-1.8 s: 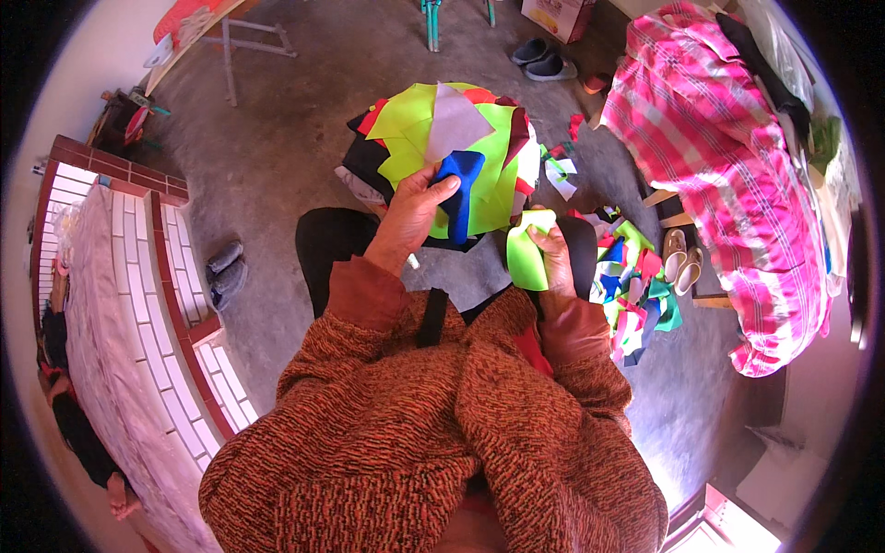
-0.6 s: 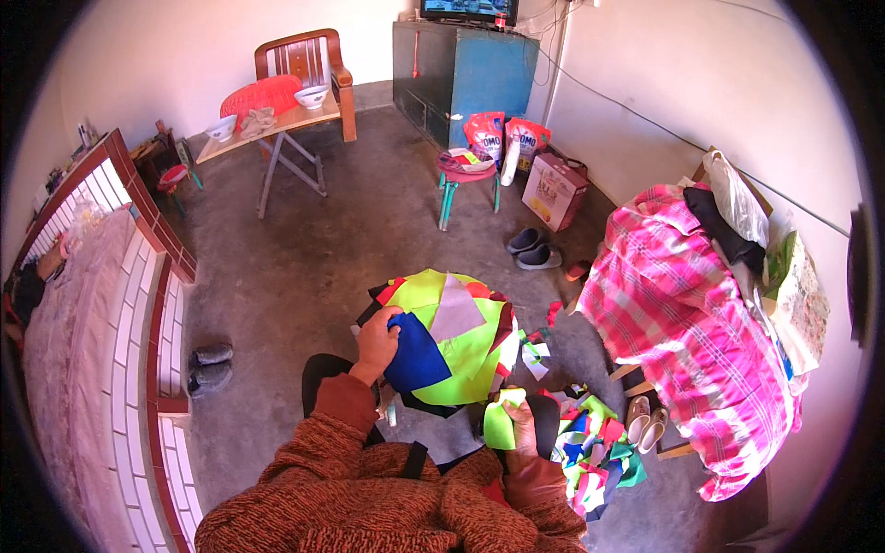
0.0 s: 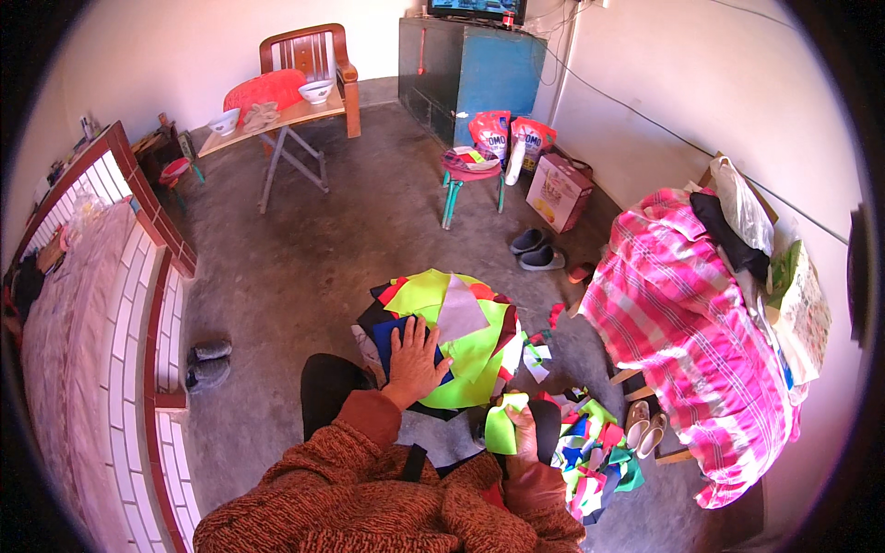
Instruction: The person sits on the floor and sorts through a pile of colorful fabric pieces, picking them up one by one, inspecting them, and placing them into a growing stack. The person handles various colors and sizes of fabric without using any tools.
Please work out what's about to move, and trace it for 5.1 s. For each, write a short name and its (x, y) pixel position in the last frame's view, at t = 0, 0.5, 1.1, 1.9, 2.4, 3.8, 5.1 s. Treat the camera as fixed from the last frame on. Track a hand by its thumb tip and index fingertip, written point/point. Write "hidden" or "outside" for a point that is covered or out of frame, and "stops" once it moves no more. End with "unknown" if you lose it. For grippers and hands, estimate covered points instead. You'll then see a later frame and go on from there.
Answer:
small neon green fabric piece: (502, 426) (500, 426) (499, 424) (473, 395) (453, 293) (414, 296) (421, 297)
left hand: (449, 361)/(434, 327) (449, 358)/(434, 324) (507, 421)/(504, 394) (466, 368)/(467, 364) (440, 281)/(446, 264) (451, 334)/(449, 305) (445, 339)/(443, 309)
right hand: (508, 407)/(511, 393) (510, 403)/(503, 400) (509, 405)/(507, 398) (509, 405)/(504, 398) (507, 403)/(503, 396) (525, 408)/(523, 401) (533, 447)/(560, 446)

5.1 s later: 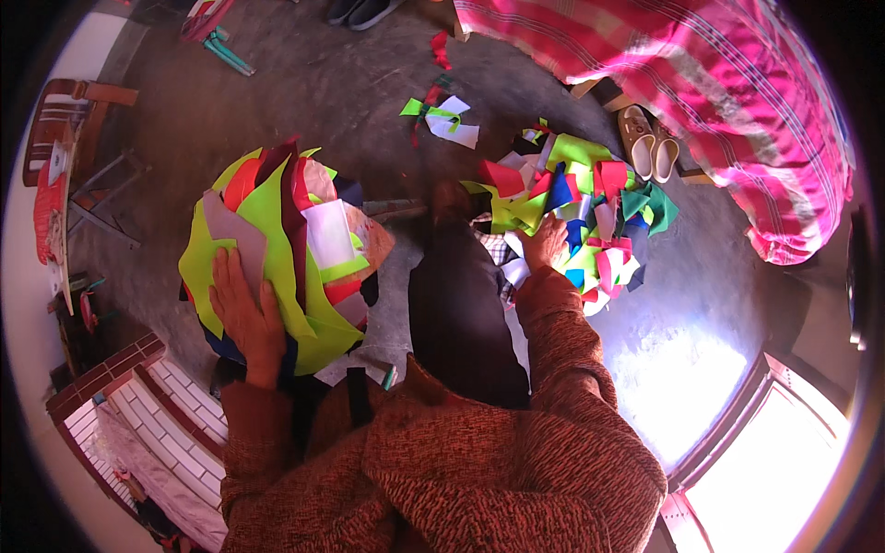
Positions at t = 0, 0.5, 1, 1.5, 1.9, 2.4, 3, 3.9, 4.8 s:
large neon green fabric piece: hidden hidden hidden hidden hidden hidden (402, 364) (437, 358) (428, 315)
red fabric piece: hidden hidden hidden (584, 202) (570, 224) (500, 270) (397, 323) (466, 302) (489, 287)
neon green fabric piece: hidden hidden (585, 205) (626, 199) (634, 219) (494, 300) (432, 342) (430, 292) hidden
right hand: (519, 234)/(551, 214) (539, 209)/(553, 200) (595, 210)/(600, 202) (647, 213)/(645, 202) (676, 231)/(663, 203) (518, 314)/(520, 293) (434, 387)/(441, 355) (433, 342)/(440, 305) (500, 298)/(502, 276)

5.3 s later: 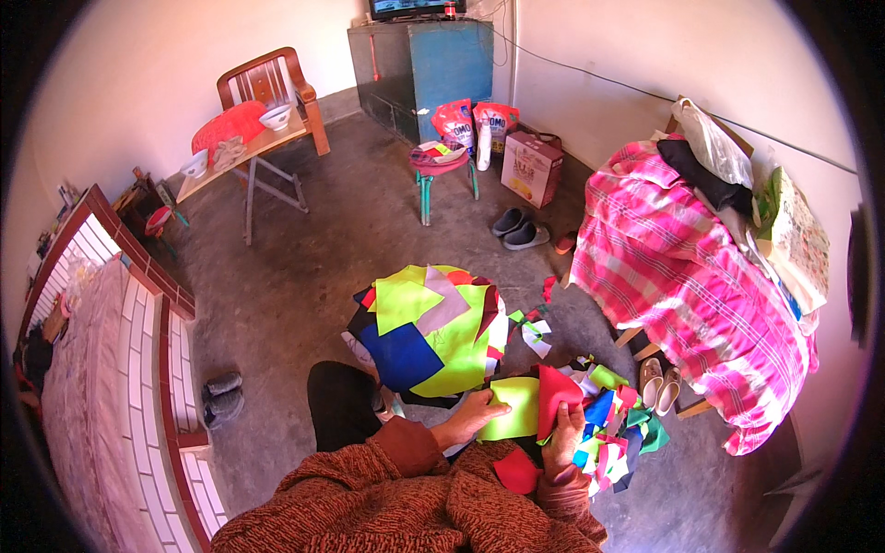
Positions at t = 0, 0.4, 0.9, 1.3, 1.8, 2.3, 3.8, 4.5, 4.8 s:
large neon green fabric piece: (510, 408) (511, 401) (491, 387) (482, 374) (454, 347) (452, 344) (455, 353) stops
red fabric piece: (556, 397) (561, 396) (555, 399) (554, 396) (554, 396) (555, 395) (538, 395) (499, 414) (506, 381)
neon green fabric piece: hidden hidden hidden hidden hidden hidden (516, 399) (536, 404) (568, 417)
left hand: (510, 406)/(510, 403) (499, 400)/(497, 392) (487, 390)/(488, 369) (486, 373)/(488, 353) (442, 351)/(441, 334) (432, 361)/(426, 337) (505, 412)/(512, 407) (489, 400)/(500, 399) (489, 351)/(499, 351)
right hand: (563, 403)/(567, 392) (568, 404)/(571, 394) (561, 406)/(564, 393) (563, 403)/(565, 390) (562, 402)/(565, 390) (563, 402)/(565, 390) (491, 430)/(503, 412) (543, 414)/(551, 396) (588, 415)/(585, 394)

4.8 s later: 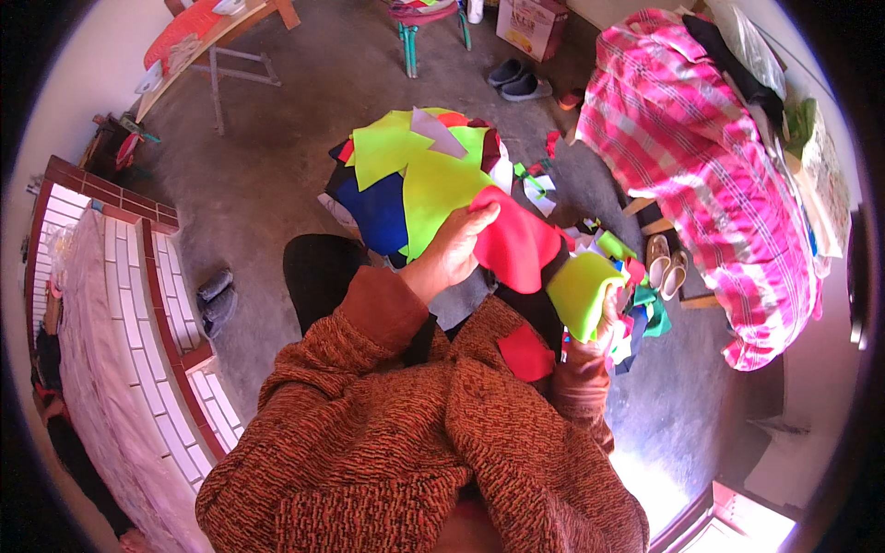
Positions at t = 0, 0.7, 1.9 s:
red fabric piece: (514, 241) (457, 131) (452, 140)
neon green fabric piece: (582, 289) (561, 299) (544, 282)
left hand: (493, 203)/(505, 203) (444, 136)/(453, 132) (469, 191)/(466, 181)
right hand: (605, 290)/(601, 264) (572, 293)/(575, 278) (563, 275)/(562, 259)

